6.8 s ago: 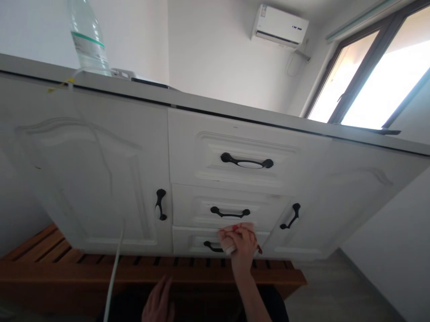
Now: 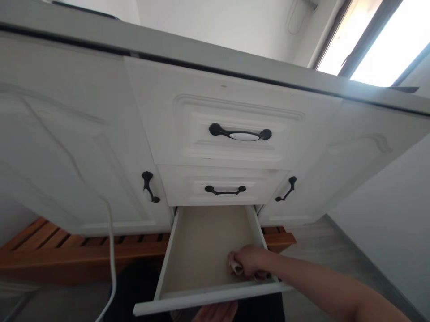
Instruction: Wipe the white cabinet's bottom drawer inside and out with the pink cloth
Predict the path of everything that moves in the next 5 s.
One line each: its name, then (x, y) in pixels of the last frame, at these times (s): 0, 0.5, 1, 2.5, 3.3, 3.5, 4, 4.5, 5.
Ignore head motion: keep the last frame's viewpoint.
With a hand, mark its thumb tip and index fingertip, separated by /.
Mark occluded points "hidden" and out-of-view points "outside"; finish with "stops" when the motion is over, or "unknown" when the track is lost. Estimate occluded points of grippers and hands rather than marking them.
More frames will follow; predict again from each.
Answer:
pink cloth with red print: (236, 265) (178, 268) (157, 286) (288, 264) (237, 215) (192, 223) (171, 224) (183, 224) (194, 225)
white bottom drawer with black handle: hidden (210, 300) (211, 300) (219, 242) (218, 219) stops
right hand: (250, 277)/(240, 270) (180, 270)/(179, 267) (168, 300)/(163, 288) (292, 276)/(283, 262) (236, 217)/(237, 208) (197, 220)/(190, 212) (181, 221)/(168, 214) unknown

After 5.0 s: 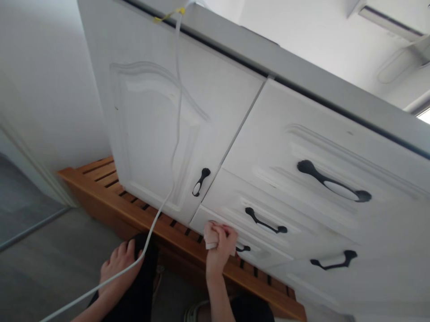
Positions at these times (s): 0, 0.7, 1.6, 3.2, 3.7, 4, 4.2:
pink cloth with red print: (214, 235) (196, 236) (215, 251) (187, 230) (249, 273) (272, 286) (268, 287)
right hand: (217, 232)/(216, 227) (193, 233)/(190, 233) (220, 249)/(214, 249) (181, 234)/(180, 233) (248, 269)/(240, 266) (272, 282)/(263, 279) unknown

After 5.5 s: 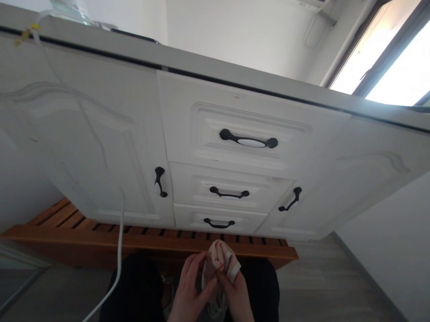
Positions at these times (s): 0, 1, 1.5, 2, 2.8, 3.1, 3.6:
pink cloth with red print: (220, 264) (213, 271) (213, 264) (217, 267) (218, 278) (219, 279) (218, 283)
left hand: (212, 278)/(206, 254) (212, 262)/(209, 254) (215, 263)/(212, 260) (210, 266)/(211, 246) (205, 280)/(209, 275) (203, 275)/(197, 281) (203, 284)/(210, 258)
right hand: (217, 271)/(219, 253) (227, 261)/(222, 252) (219, 268)/(218, 249) (224, 264)/(222, 249) (240, 279)/(240, 275) (244, 279)/(244, 274) (236, 269)/(232, 248)

